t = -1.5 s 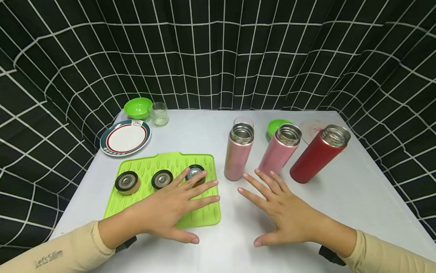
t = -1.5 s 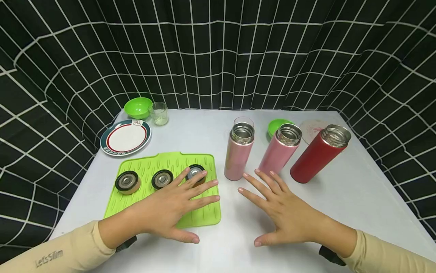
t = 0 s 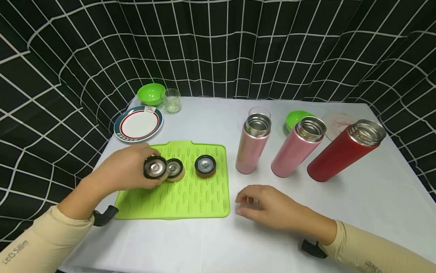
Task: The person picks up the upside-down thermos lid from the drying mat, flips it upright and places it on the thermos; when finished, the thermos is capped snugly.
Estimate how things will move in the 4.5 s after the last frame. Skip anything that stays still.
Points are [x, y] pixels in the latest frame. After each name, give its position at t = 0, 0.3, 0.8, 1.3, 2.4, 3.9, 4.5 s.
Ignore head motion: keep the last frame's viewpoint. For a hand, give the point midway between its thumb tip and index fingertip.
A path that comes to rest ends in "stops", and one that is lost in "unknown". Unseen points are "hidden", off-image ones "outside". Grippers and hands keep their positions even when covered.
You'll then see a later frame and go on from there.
pink thermos lid: [155, 168] [215, 195] [226, 186] [233, 149] [258, 121] stops
left hand: [166, 172] [219, 194] [228, 186] [241, 153] [267, 120] [265, 120] [263, 119]
right hand: [241, 209] [224, 198] [238, 189] [259, 160] [251, 144] stops

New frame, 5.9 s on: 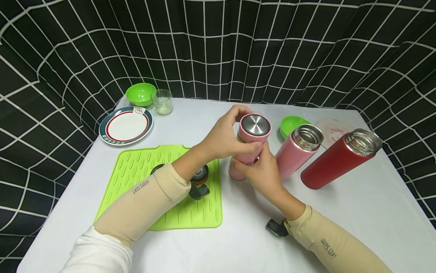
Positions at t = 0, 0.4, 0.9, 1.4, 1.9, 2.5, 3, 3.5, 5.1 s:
pink thermos lid: [158, 168] [158, 168] [158, 168] [158, 168] [158, 168] [158, 168] [158, 168] [158, 168] [235, 198]
left hand: [259, 129] [262, 129] [262, 130] [262, 128] [262, 128] [261, 128] [247, 125] [164, 166] [245, 204]
right hand: [245, 149] [246, 149] [246, 149] [245, 150] [244, 151] [245, 150] [244, 150] [252, 187] [245, 205]

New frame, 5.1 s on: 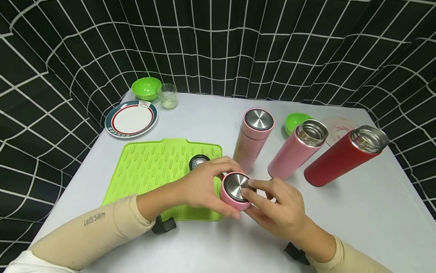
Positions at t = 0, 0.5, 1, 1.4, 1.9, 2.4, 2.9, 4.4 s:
pink thermos lid: [237, 190] [235, 181] [232, 169] [262, 162] [284, 177] [280, 182] stops
pink thermos: [297, 151] [297, 151] [295, 153] [271, 196] [264, 204] [263, 199] stops
left hand: [247, 199] [244, 188] [241, 176] [270, 171] [291, 182] [289, 186] [287, 185] [288, 182]
right hand: [247, 198] [296, 170] [287, 162] [263, 198] [257, 206] [257, 209] [256, 211] [257, 206]

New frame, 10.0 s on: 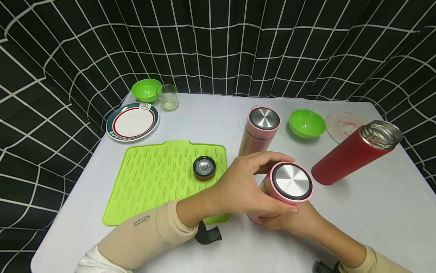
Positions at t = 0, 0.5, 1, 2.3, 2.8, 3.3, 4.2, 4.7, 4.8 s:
pink thermos lid: [290, 184] [308, 181] [321, 135] [317, 126] stops
red thermos lid: [204, 168] [205, 168] [205, 168] [232, 205] [251, 206] [238, 202] [256, 174] [299, 182] [300, 184]
pink thermos: [270, 202] [288, 196] [302, 156] [302, 147] stops
red thermos: [355, 153] [355, 153] [355, 153] [355, 153] [355, 153] [355, 153] [305, 198] [275, 203] [275, 203]
left hand: [298, 187] [260, 171] [213, 159] [236, 206] [258, 210] [249, 204] [270, 178] [310, 188] [310, 189]
right hand: [265, 213] [275, 205] [292, 167] [270, 208] [260, 209] unknown

